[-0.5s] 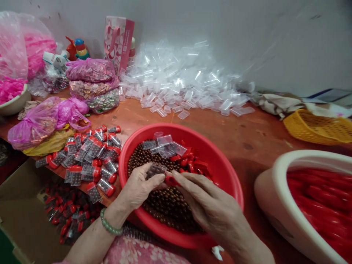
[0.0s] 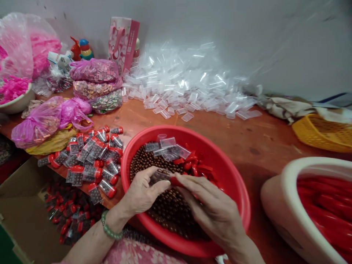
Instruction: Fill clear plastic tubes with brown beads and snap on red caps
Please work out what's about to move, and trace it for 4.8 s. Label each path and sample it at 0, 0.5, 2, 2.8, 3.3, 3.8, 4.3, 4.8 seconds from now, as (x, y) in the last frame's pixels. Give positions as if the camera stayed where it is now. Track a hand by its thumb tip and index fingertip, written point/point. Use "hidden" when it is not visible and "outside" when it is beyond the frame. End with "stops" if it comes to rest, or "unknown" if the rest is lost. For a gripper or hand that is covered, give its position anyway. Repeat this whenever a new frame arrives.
clear plastic tube: (162, 177) (173, 188) (163, 182) (157, 188) (127, 210) hidden hidden hidden
red plastic cap: (175, 180) (207, 185) (169, 176) (159, 176) (131, 201) hidden hidden hidden
left hand: (175, 183)/(174, 180) (186, 199)/(192, 191) (173, 189)/(173, 191) (156, 158)/(178, 176) (121, 186)/(140, 204) (48, 222)/(54, 219) (141, 198)/(149, 190) (148, 188)/(144, 159)
right hand: (184, 188)/(174, 176) (206, 193)/(211, 180) (169, 188)/(165, 172) (153, 185)/(154, 167) (158, 197)/(151, 171) (171, 163)/(166, 159) (163, 175)/(155, 177) (152, 187)/(148, 174)

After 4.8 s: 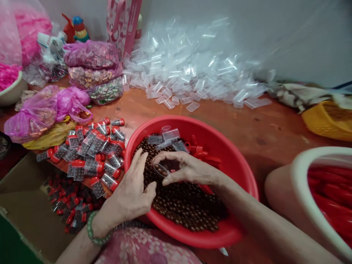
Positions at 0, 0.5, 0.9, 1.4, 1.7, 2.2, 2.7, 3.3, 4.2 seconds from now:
clear plastic tube: (161, 170) (164, 168) (165, 171) (160, 167) (157, 163) (161, 164) (165, 170) stops
red plastic cap: hidden hidden hidden (171, 159) (172, 167) (171, 171) (198, 155) (199, 166) (188, 159)
left hand: (153, 182)/(149, 152) (176, 176)/(176, 164) (177, 178)/(178, 172) (173, 175)/(171, 168) (170, 170)/(167, 160) (172, 169)/(174, 164) (178, 178)/(178, 172) (180, 178)/(180, 174) (183, 179)/(181, 173)
right hand: (158, 181)/(153, 168) (166, 178)/(158, 166) (178, 167)/(172, 162) (172, 166)/(168, 157) (172, 174)/(164, 156) (169, 176)/(166, 166) (199, 159)/(198, 150) (204, 176)/(193, 165) (190, 168)/(190, 156)

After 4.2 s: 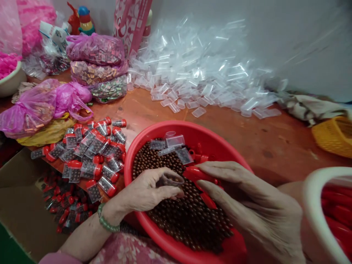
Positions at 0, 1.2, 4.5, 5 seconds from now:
red plastic cap: (197, 175) (174, 178) hidden hidden
clear plastic tube: (184, 155) (184, 155) (164, 186) (187, 188)
left hand: (189, 195)/(186, 186) (178, 192)/(187, 184) (149, 212)/(156, 193) (185, 198)/(186, 172)
right hand: (199, 184)/(200, 172) (177, 182)/(176, 177) (161, 197)/(153, 183) (182, 202)/(167, 179)

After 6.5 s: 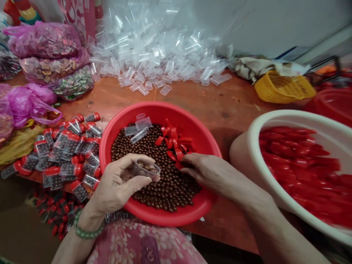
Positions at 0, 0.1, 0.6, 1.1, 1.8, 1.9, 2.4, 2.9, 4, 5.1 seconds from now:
clear plastic tube: (145, 169) (145, 161) (142, 165) (147, 168) (140, 164) (139, 164) (144, 164) (146, 166) (149, 175) (139, 179)
red plastic cap: (180, 156) (175, 153) (161, 166) (163, 167) (144, 154) (144, 155) (148, 158) (149, 161) (151, 167) (142, 166)
left hand: (152, 175)/(153, 162) (154, 172)/(155, 164) (150, 168)/(152, 161) (156, 175)/(159, 166) (156, 172)/(159, 158) (158, 171)/(160, 159) (148, 169)/(154, 164) (150, 170)/(155, 169) (157, 182)/(150, 179) (139, 151)/(150, 169)
right hand: (182, 167)/(183, 169) (180, 168)/(182, 170) (163, 172)/(161, 164) (159, 172)/(154, 168) (148, 159)/(147, 158) (147, 160)/(147, 159) (152, 164)/(149, 160) (154, 166)/(149, 163) (154, 172)/(150, 168) (137, 181)/(134, 157)

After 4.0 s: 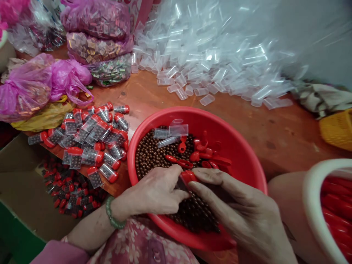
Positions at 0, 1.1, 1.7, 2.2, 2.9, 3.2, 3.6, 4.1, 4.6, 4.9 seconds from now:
clear plastic tube: (182, 185) (172, 186) (135, 206) (51, 190) hidden hidden hidden hidden hidden hidden
red plastic cap: (189, 177) (179, 173) (140, 196) hidden hidden hidden hidden hidden hidden hidden
clear plastic tube: hidden hidden hidden (167, 139) (171, 167) (165, 172) (167, 154) (167, 151) (173, 158) (173, 159)
clear plastic tube: hidden hidden hidden hidden (183, 167) (175, 174) (171, 175) (166, 176) (191, 177) (199, 177)
left hand: (188, 195)/(181, 189) (180, 157)/(185, 178) (135, 179)/(146, 202) (60, 190)/(61, 184) (167, 174)/(166, 166) (157, 176)/(158, 176) (164, 161)/(160, 153) (164, 156)/(166, 145) (171, 166)/(180, 158) (173, 167)/(178, 158)
right hand: (192, 184)/(191, 179) (165, 186)/(179, 162) (169, 189)/(158, 170) (168, 142)/(166, 142) (177, 171)/(170, 163) (179, 174)/(176, 172) (181, 174)/(172, 175) (164, 184)/(157, 170) (192, 185)/(183, 171) (199, 185)/(189, 170)

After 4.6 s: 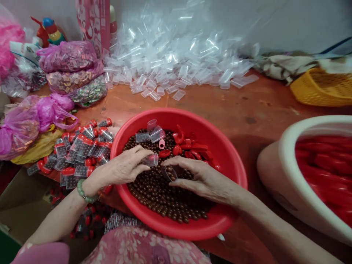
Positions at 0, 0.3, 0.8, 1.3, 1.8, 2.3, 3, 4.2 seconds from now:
clear plastic tube: (150, 160) (152, 160) hidden hidden hidden (169, 183) (149, 177) (142, 161)
clear plastic tube: (171, 173) (177, 172) (178, 173) (181, 173) (188, 161) (180, 169) (172, 173) (164, 174)
left hand: (150, 167)/(156, 158) (152, 168)/(156, 159) (148, 165)/(150, 167) (147, 165)/(147, 168) (158, 189)/(163, 189) (171, 197)/(181, 183) (151, 188)/(157, 171) (149, 164)/(154, 158)
right hand: (170, 181)/(162, 169) (176, 179)/(167, 168) (178, 180)/(169, 167) (181, 179)/(174, 167) (185, 171)/(182, 153) (178, 175)/(177, 171) (172, 181)/(174, 176) (182, 140)/(183, 136)

